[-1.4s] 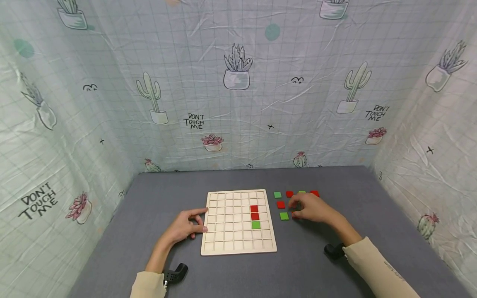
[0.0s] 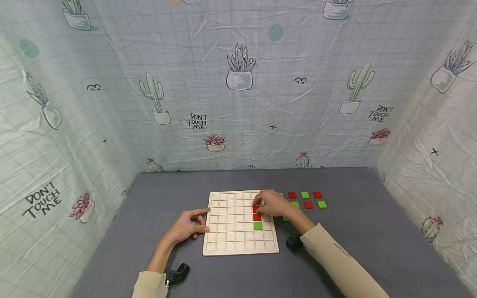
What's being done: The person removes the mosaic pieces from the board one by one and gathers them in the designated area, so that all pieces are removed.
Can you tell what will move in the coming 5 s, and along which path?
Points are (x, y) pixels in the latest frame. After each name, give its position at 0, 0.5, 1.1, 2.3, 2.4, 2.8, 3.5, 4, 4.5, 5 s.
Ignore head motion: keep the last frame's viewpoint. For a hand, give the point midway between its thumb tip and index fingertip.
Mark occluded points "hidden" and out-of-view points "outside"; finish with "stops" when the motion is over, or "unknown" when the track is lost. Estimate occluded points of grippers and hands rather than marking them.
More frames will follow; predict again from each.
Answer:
red square mosaic tile: (256, 209) (256, 208) (273, 205) (310, 209) (311, 209) (315, 211) stops
right hand: (253, 210) (255, 207) (271, 203) (309, 206) (310, 206) (314, 208) (313, 214) (312, 216) (312, 215) (310, 210)

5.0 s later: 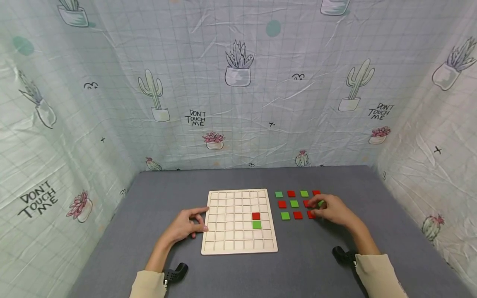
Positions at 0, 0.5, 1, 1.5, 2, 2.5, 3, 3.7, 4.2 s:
red square mosaic tile: (256, 216) (256, 216) (256, 216) (255, 214) (255, 215) (255, 215) (255, 214) (279, 214) (298, 212)
right hand: (309, 210) (294, 207) (272, 205) (253, 215) (251, 215) (253, 212) (254, 212) (277, 211) (296, 207)

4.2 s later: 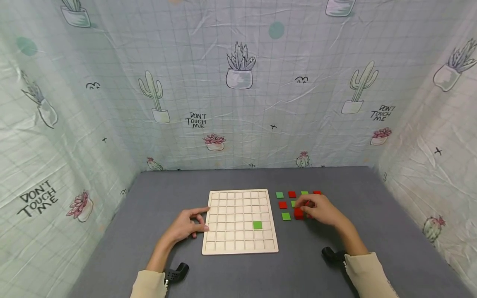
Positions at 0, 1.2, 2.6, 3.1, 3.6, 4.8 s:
red square mosaic tile: (299, 214) (326, 213) (326, 214) hidden hidden (326, 212)
right hand: (298, 209) (325, 214) (323, 211) (307, 207) (284, 211) (256, 224)

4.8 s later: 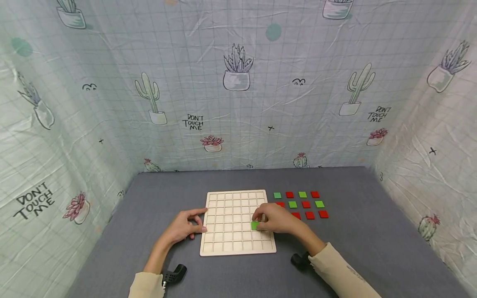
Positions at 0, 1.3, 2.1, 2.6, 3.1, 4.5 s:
green square mosaic tile: (255, 225) (255, 226) (255, 226) (263, 225) (282, 221) (287, 229)
right hand: (254, 226) (253, 227) (254, 224) (262, 222) (281, 220) (287, 232)

